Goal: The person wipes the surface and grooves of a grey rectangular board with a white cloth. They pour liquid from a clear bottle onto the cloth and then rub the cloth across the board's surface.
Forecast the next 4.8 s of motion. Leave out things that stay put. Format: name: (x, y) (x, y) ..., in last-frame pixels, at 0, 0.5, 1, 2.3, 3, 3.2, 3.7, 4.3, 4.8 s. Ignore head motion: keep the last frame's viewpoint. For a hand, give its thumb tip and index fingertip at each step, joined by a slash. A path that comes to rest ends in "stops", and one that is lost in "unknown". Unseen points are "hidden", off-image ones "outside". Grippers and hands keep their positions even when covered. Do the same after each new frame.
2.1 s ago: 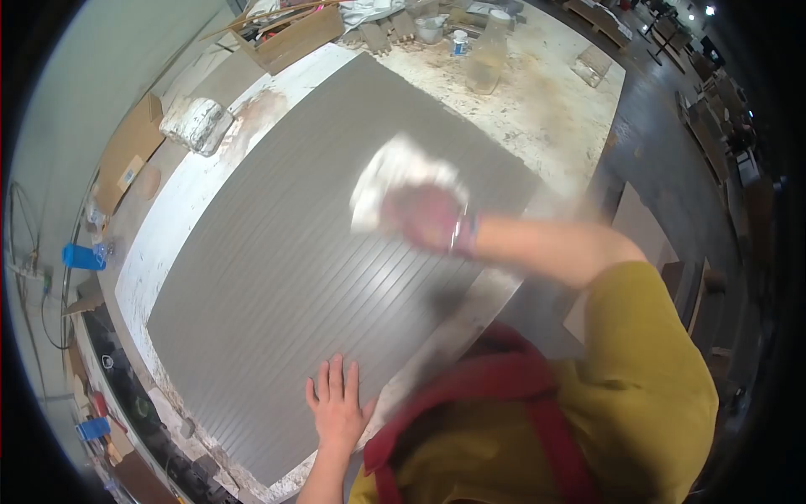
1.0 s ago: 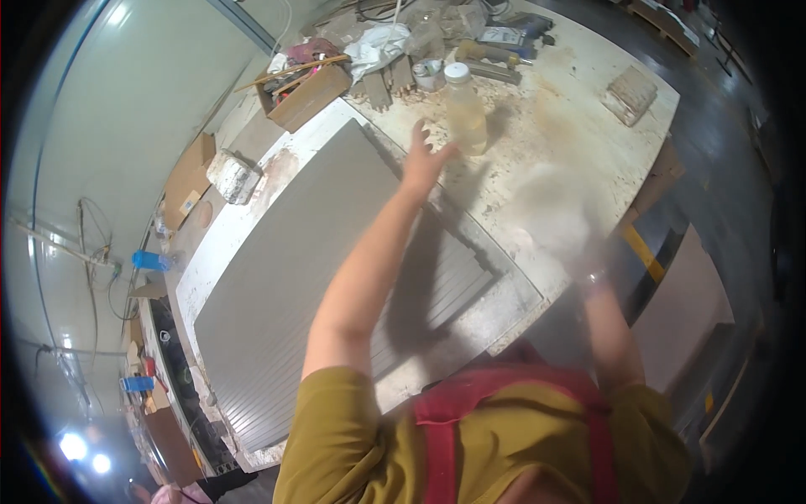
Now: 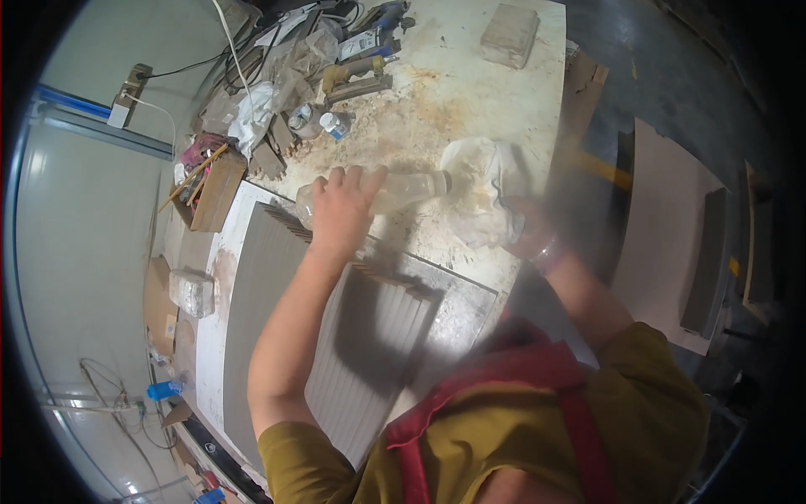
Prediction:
white cloth: (481, 192) (485, 197) (488, 182) (289, 229) (274, 233) (282, 216) (252, 261) (241, 292) (237, 289)
clear bottle with white cap: (378, 194) (393, 199) (403, 151) (337, 182) stops
left hand: (367, 208)/(383, 170) (373, 202)/(406, 176) (404, 179)/(382, 142) (273, 435)/(259, 430) (274, 442)/(260, 436) (274, 440)/(260, 435) (274, 436)/(259, 431) (232, 406)/(228, 402) (231, 406)/(227, 402)
right hand: (503, 200)/(485, 195) (514, 204)/(496, 200) (526, 192)/(507, 175) (288, 254)/(285, 243) (280, 251)/(284, 240) (290, 240)/(288, 228) (255, 286)/(253, 277) (246, 304)/(243, 301) (246, 306)/(238, 311)

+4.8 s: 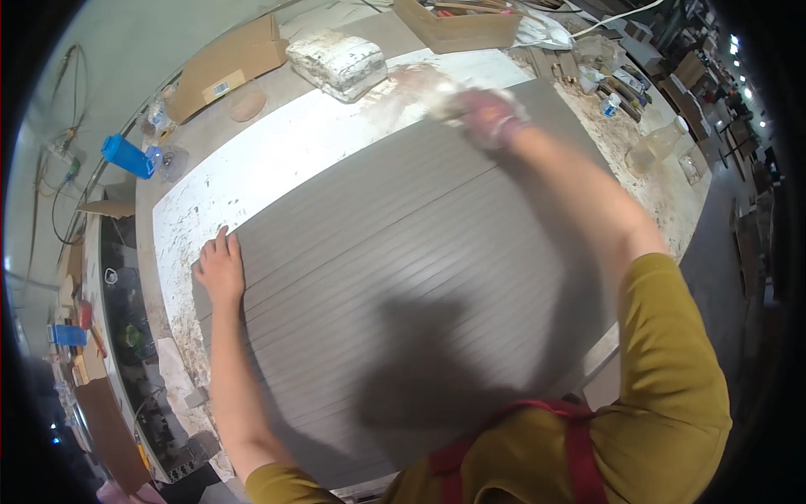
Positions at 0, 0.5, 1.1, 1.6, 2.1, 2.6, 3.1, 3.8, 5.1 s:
white cloth: (466, 107) (526, 102) (526, 120) (554, 169) (516, 224) (520, 222) (574, 198) (595, 201) (564, 222)
left hand: (232, 242)/(222, 233) (228, 242)/(220, 231) (295, 311)/(273, 279) (426, 446)/(420, 415) (424, 445)/(417, 414) (428, 445)/(424, 412) (427, 444)/(424, 410) (425, 444)/(421, 410) (423, 442)/(417, 409)
right hand: (447, 131)/(421, 127) (506, 115)/(487, 104) (518, 152)/(510, 144) (553, 189)/(550, 181) (529, 220)/(525, 210) (533, 234)/(530, 224) (566, 237)/(557, 229) (593, 213)/(592, 201) (574, 206)/(563, 192)

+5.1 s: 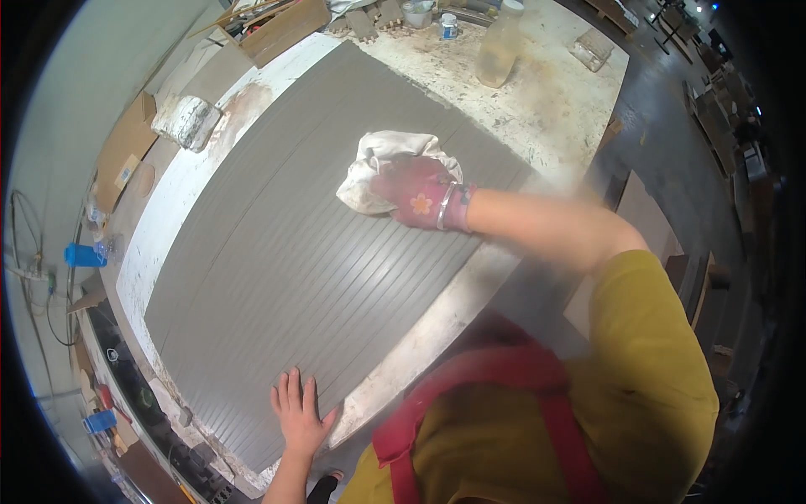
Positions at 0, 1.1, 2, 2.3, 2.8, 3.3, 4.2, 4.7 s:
white cloth: (390, 170) (491, 98) (352, 312) (456, 147) (494, 168) (471, 142) (504, 121) (526, 92)
left hand: (336, 408)/(310, 379) (336, 408)/(311, 378) (336, 410)/(314, 378) (339, 404)/(318, 372) (340, 399)/(316, 368) (359, 383)/(328, 346) (367, 377)/(332, 339) (392, 345)/(359, 299)
right hand: (393, 151)/(383, 141) (479, 108)/(475, 96) (380, 320)/(359, 311) (441, 181)/(430, 179) (481, 207)/(474, 203) (470, 174)/(465, 162) (489, 142)/(482, 137) (514, 105)/(508, 101)

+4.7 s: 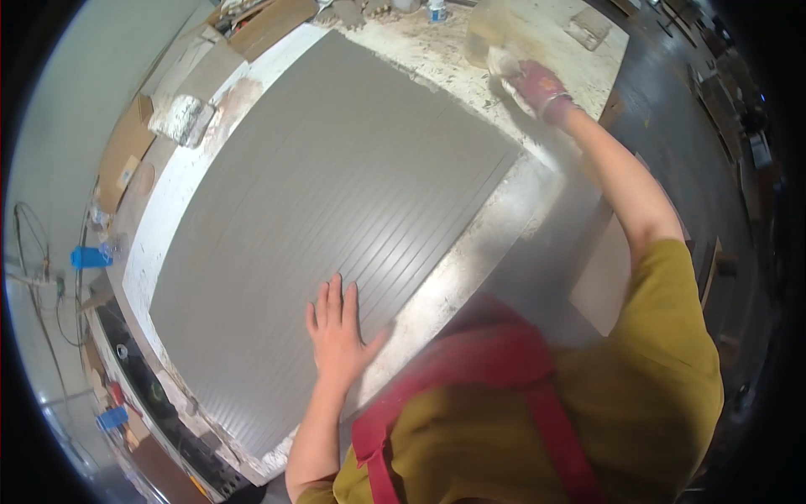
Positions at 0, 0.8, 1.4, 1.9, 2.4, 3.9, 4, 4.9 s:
white cloth: (511, 73) (493, 90) (542, 119) (553, 117) (540, 109) (560, 96) (545, 101) (326, 280)
clear bottle with white cap: (487, 31) (487, 31) (487, 31) (514, 66) (489, 47) (480, 50) (480, 50) hidden
left hand: (383, 330)/(348, 285) (377, 336)/(339, 293) (485, 47)/(433, 22) (498, 87)/(506, 52) (458, 57)/(488, 49) (304, 286)/(272, 255) (293, 324)/(258, 294) (274, 443)/(238, 439)
right hand: (499, 86)/(493, 83) (504, 118)/(500, 115) (576, 125)/(562, 120) (571, 136)/(568, 118) (561, 124)/(549, 114) (590, 99)/(568, 89) (577, 103)/(554, 93) (367, 313)/(341, 290)

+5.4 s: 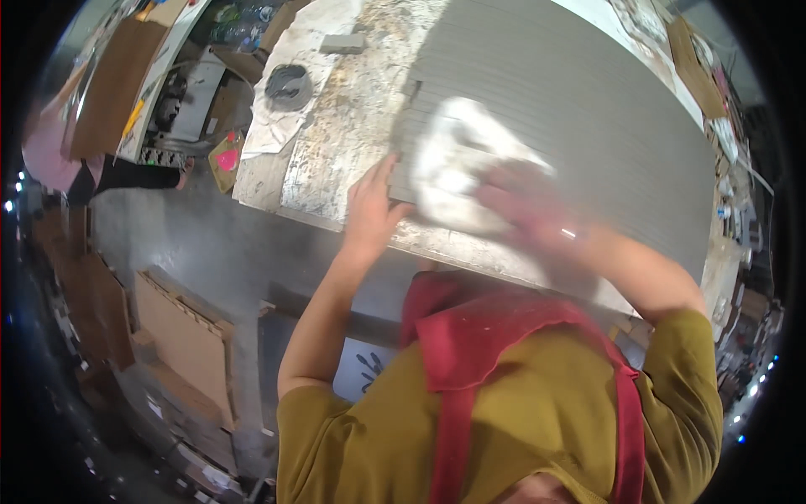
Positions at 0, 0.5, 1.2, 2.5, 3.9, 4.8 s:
white cloth: (469, 166) (481, 186) (437, 165) (417, 148) (585, 164) (416, 128)
left hand: (410, 198)/(397, 159) (412, 201)/(397, 159) (422, 201)/(401, 162) (406, 203)/(395, 171) (415, 209)/(392, 170) (412, 218)/(391, 169)
right hand: (485, 226)/(477, 202) (504, 245)/(475, 216) (455, 234)/(433, 204) (438, 205)/(416, 180) (599, 211)/(594, 182) (428, 140)/(410, 129)

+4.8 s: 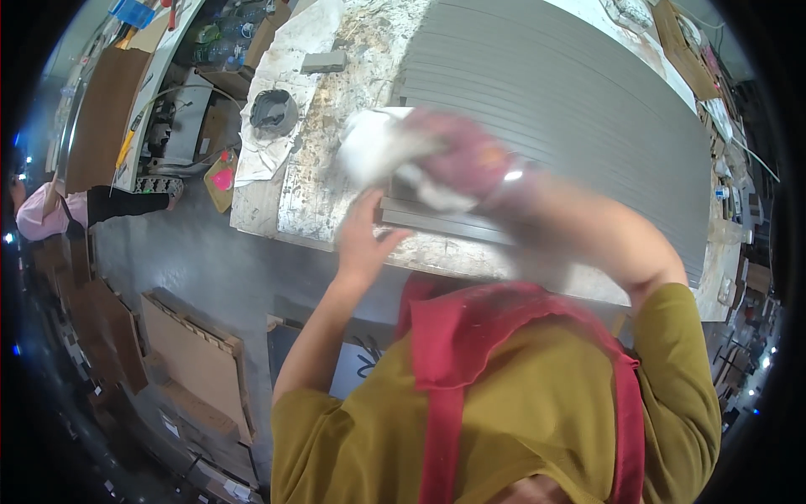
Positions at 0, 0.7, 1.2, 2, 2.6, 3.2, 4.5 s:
white cloth: (397, 154) (398, 130) (388, 117) (426, 103) (485, 110) (457, 109) (721, 267)
left hand: (406, 235)/(380, 190) (418, 234)/(389, 172) (421, 237)/(399, 164) (354, 126)/(377, 119) (308, 96)/(349, 85) (350, 62)/(386, 56) (699, 196)/(696, 186)
right hand: (409, 165)/(391, 155) (414, 166)/(399, 142) (385, 159)/(379, 145) (427, 144)/(416, 125) (514, 131)/(501, 102) (452, 147)/(446, 130) (728, 284)/(727, 269)

